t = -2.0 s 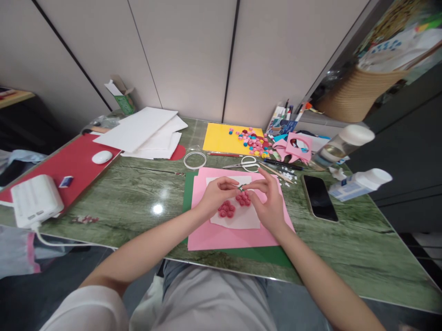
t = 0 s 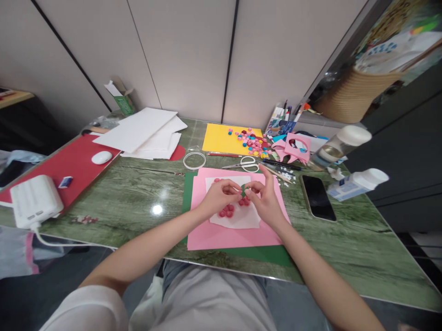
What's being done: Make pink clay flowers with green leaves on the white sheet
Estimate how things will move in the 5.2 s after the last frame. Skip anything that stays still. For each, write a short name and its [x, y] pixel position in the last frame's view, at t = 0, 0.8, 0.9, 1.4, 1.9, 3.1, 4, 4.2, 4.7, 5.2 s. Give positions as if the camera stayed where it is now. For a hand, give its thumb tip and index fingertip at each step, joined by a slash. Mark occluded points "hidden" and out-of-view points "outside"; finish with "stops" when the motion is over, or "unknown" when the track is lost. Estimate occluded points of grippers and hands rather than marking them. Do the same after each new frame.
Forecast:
left hand: [244, 198]/[241, 191] [242, 197]/[238, 187] [241, 198]/[239, 188] [241, 199]/[240, 195] [240, 190]/[235, 188] [240, 191]/[236, 184] [238, 191]/[235, 184] stops
right hand: [248, 191]/[259, 167] [245, 193]/[252, 167] [244, 195]/[252, 167] [249, 194]/[252, 169] [252, 196]/[245, 190] [249, 194]/[242, 188] [251, 195]/[239, 190] stops

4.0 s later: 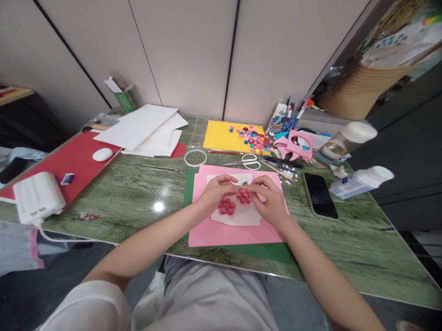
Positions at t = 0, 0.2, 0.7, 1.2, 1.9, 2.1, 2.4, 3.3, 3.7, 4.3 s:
right hand: [253, 193]/[241, 188] [253, 193]/[241, 188] [253, 194]/[241, 188] [252, 195]/[241, 188] [247, 190]/[247, 194] [246, 191]/[248, 197] [247, 188]/[247, 194] [245, 191]/[245, 196] [247, 188]/[248, 192] [252, 184]/[252, 187]

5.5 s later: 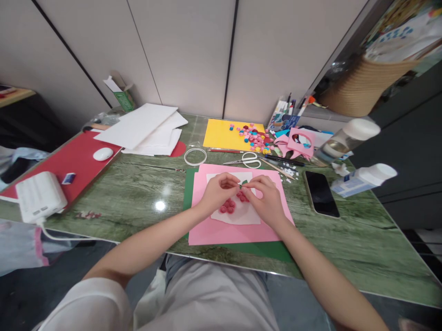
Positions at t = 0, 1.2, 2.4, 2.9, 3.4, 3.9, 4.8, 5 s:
left hand: [239, 189]/[239, 183] [237, 188]/[237, 181] [239, 188]/[238, 182] [240, 187]/[240, 191] [241, 192]/[241, 193] [241, 191]/[241, 192] [240, 194]/[241, 195] [239, 194]/[241, 195]
right hand: [245, 189]/[243, 189] [293, 171]/[292, 171] [250, 188]/[248, 190] [249, 190]/[248, 195] [251, 189]/[251, 190] [248, 191]/[245, 192] stops

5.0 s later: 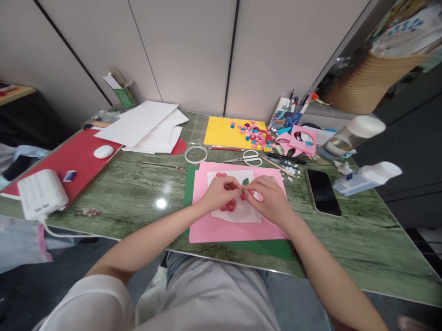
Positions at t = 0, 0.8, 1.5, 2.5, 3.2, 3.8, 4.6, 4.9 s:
left hand: [240, 192]/[242, 194] [240, 191]/[240, 192] [240, 186]/[237, 186] [243, 186]/[242, 192] [240, 184]/[239, 186] [238, 183]/[237, 184] [242, 191]/[242, 190] [243, 191]/[241, 193]
right hand: [248, 192]/[245, 193] [271, 176]/[269, 177] [291, 166]/[289, 163] [252, 185]/[252, 188] [255, 183]/[255, 187] [254, 183]/[254, 188] [250, 190]/[250, 193] [253, 186]/[252, 187]

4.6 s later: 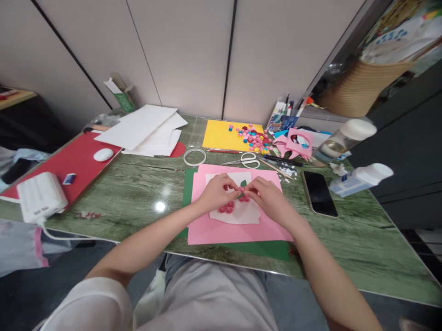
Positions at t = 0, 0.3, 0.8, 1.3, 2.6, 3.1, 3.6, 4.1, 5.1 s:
pair of green paper leaves: [242, 188] [243, 189] [243, 189] [243, 189] [244, 202] [244, 202] [245, 203] [245, 204] [241, 201]
left hand: [240, 192]/[239, 192] [240, 192]/[239, 195] [242, 190]/[240, 193] [242, 190]/[241, 193] [208, 232]/[218, 246] [225, 195]/[233, 197] [232, 203]/[238, 204] [231, 204]/[239, 204] [220, 191]/[233, 189]
right hand: [247, 192]/[247, 194] [250, 188]/[249, 188] [249, 187]/[248, 188] [250, 187]/[248, 189] [248, 190]/[246, 194] [247, 192]/[245, 195] [245, 194]/[245, 197] [244, 194]/[244, 197] [244, 204]/[244, 193]

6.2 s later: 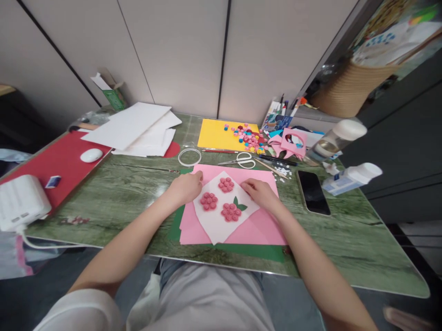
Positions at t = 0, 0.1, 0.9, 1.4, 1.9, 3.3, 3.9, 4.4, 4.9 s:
white sheet with pink clay flowers: [223, 204] [223, 206] [233, 219] [233, 219] [233, 219] [233, 219] [233, 219] [233, 219] [228, 220]
thin white tape roll: [189, 156] [189, 156] [189, 156] [189, 156] [183, 153] [172, 163] stops
left hand: [198, 182]/[199, 179] [198, 182]/[201, 180] [208, 182]/[210, 180] [206, 178]/[207, 164] [191, 163]/[190, 161] [195, 169]/[196, 166] [184, 186]/[187, 177] [169, 191]/[175, 182] [177, 182]/[179, 175]
right hand: [245, 185]/[243, 189] [243, 188]/[240, 190] [255, 178]/[250, 174] [256, 181]/[254, 176] [256, 184]/[255, 177] [273, 175]/[269, 173] [274, 175]/[272, 173] [268, 176]/[266, 169] [251, 193]/[253, 181]

